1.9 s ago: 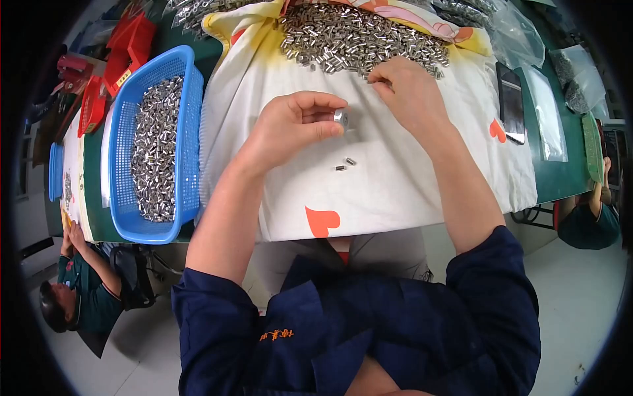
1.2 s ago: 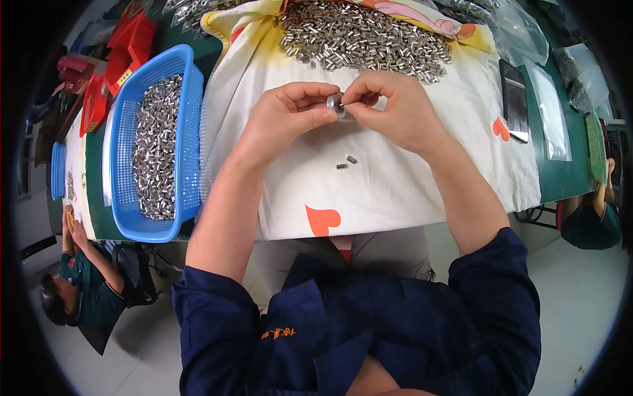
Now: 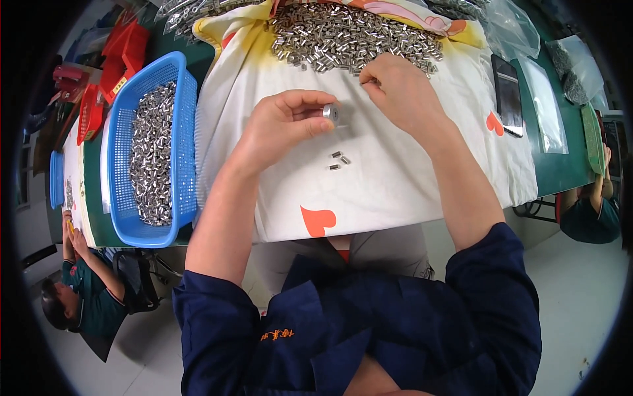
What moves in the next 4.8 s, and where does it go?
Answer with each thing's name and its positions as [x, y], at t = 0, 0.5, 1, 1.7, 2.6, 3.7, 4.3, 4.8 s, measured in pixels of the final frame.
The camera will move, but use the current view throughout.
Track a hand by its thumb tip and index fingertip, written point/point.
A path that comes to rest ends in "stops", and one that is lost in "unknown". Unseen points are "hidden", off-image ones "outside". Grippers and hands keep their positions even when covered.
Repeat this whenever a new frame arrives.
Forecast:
round metal ring gauge: [330, 114] [327, 105] [330, 119] [325, 107] [336, 121] [328, 105] [332, 116] [325, 100]
small metal sleeve: hidden hidden [384, 74] hidden [313, 158] stops
small metal sleeve: hidden hidden hidden hidden [350, 73] hidden [326, 147] [326, 147]
small metal sleeve: hidden hidden hidden hidden hidden hidden [358, 76] [304, 136]
left hand: [329, 124]/[333, 101] [324, 116]/[326, 93] [327, 128]/[329, 106] [322, 115]/[323, 91] [331, 133]/[336, 109] [327, 114]/[327, 92] [326, 125]/[332, 103] [318, 109]/[322, 88]
right hand: [373, 83]/[370, 80] [345, 108]/[341, 101] [391, 73]/[384, 66] [345, 106]/[338, 103] [358, 75]/[353, 71] [345, 107]/[343, 101] [368, 78]/[368, 73] [359, 88]/[353, 85]

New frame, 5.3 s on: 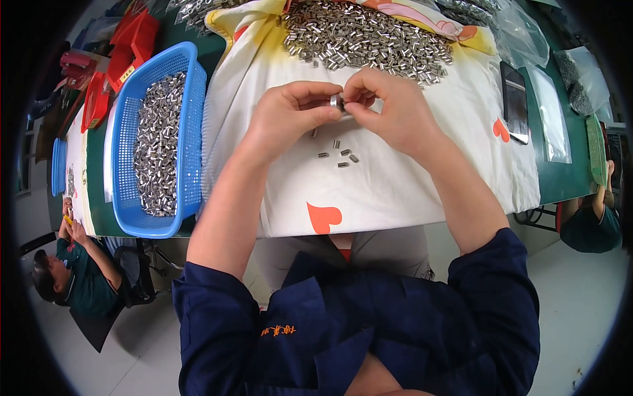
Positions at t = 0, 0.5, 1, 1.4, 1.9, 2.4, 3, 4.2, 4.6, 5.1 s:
round metal ring gauge: [337, 103] [337, 105] [334, 99] [335, 100] [347, 122] [343, 113] [339, 103] [339, 99] [338, 107] [336, 99]
small metal sleeve: [344, 103] [343, 101] [341, 98] [341, 101] [330, 140] stops
small metal sleeve: hidden hidden hidden hidden hidden [376, 78] [345, 106] [311, 147] stops
left hand: [334, 110]/[336, 89] [336, 114]/[339, 97] [330, 104]/[333, 84] [327, 106]/[333, 86] [344, 131]/[351, 110] [337, 123]/[343, 100] [336, 112]/[336, 92] [332, 109]/[336, 89] [336, 114]/[336, 95] [333, 108]/[335, 90]
right hand: [354, 105]/[353, 96] [351, 107]/[347, 99] [353, 100]/[348, 90] [356, 100]/[353, 94] [390, 71]/[387, 69] [388, 77]/[383, 73] [356, 107]/[354, 103] [357, 104]/[353, 100] [355, 106]/[352, 100] [365, 88]/[367, 87]

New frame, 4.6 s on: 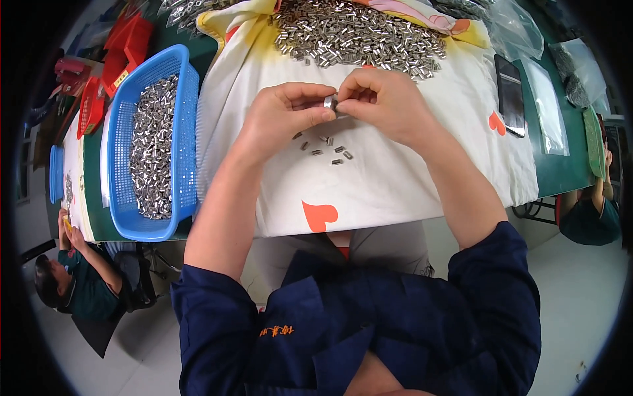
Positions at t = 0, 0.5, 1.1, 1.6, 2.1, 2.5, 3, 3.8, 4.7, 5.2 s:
round metal ring gauge: [331, 105] [329, 97] [328, 98] [332, 108] [329, 99] [329, 100] [328, 97] [338, 120] [329, 94] [323, 91]
left hand: [329, 112]/[329, 93] [325, 106]/[327, 87] [326, 105]/[326, 86] [329, 115]/[332, 95] [323, 108]/[327, 88] [325, 105]/[327, 86] [325, 106]/[325, 87] [332, 133]/[340, 111] [322, 97]/[324, 80] [318, 95]/[321, 79]
right hand: [348, 103]/[344, 98] [358, 85]/[360, 84] [348, 102]/[345, 94] [390, 73]/[386, 71] [374, 80]/[371, 76] [348, 100]/[344, 94] [347, 102]/[347, 98] [367, 69]/[359, 61] [339, 92]/[337, 86] [344, 93]/[338, 87]

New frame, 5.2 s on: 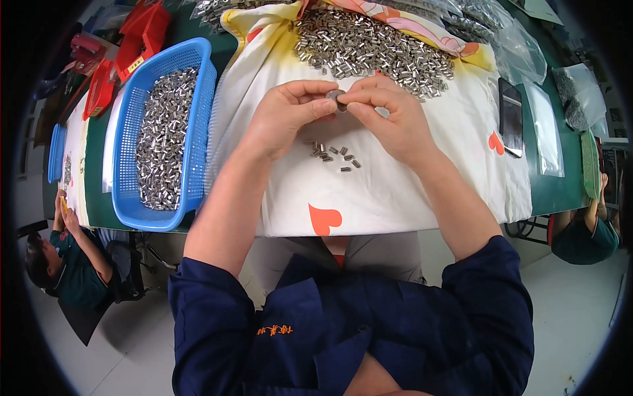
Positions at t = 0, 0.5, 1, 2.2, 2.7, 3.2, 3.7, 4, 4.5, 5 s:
round metal ring gauge: [336, 101] [345, 113] [344, 112] [343, 113] [341, 107] [344, 119] [339, 108] [341, 103] [341, 106] [341, 116]
left hand: [331, 104]/[335, 89] [342, 118]/[346, 100] [341, 119]/[344, 100] [339, 118]/[345, 101] [337, 111]/[341, 95] [341, 123]/[345, 107] [334, 108]/[340, 94] [334, 106]/[338, 88] [340, 112]/[341, 97] [339, 121]/[342, 106]
right hand: [357, 104]/[352, 99] [374, 99]/[373, 94] [359, 113]/[360, 111] [365, 104]/[360, 100] [357, 110]/[354, 104] [358, 116]/[356, 111] [382, 91]/[379, 84] [368, 102]/[363, 99] [357, 110]/[355, 105] [378, 93]/[376, 86]

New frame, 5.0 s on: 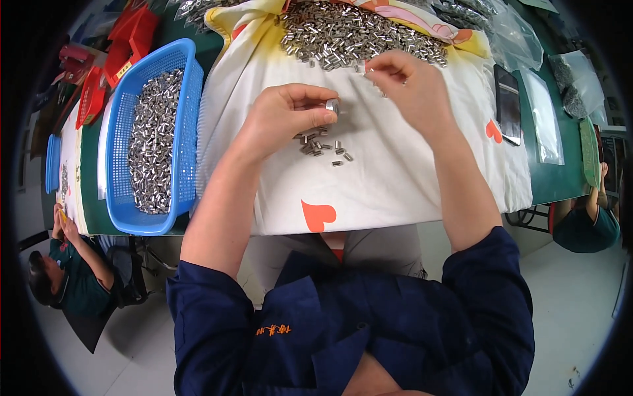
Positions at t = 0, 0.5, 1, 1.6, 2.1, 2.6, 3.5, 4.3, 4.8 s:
right hand: [369, 83]/[367, 76] [374, 83]/[376, 76] [349, 106]/[347, 98] [376, 72]/[375, 67] [354, 103]/[352, 98] [351, 109]/[353, 107] [386, 72]/[384, 66] [349, 105]/[348, 100] [351, 106]/[350, 102]

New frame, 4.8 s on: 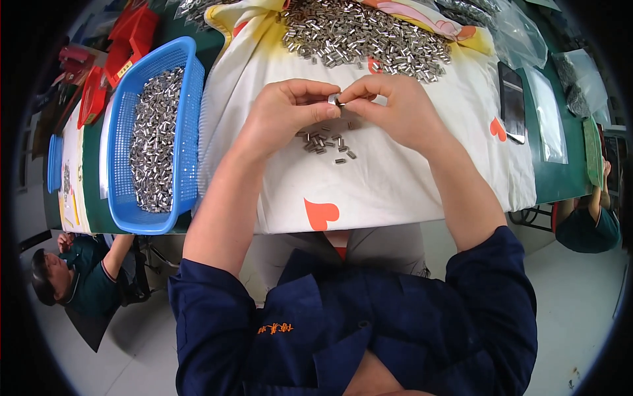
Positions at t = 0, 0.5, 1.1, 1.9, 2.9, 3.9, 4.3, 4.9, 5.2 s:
right hand: [354, 103]/[352, 98] [349, 125]/[349, 120] [391, 88]/[390, 87] [351, 104]/[356, 103] [350, 104]/[349, 96] [354, 101]/[349, 95] [350, 102]/[347, 96] [397, 68]/[394, 62] [386, 77]/[384, 73]

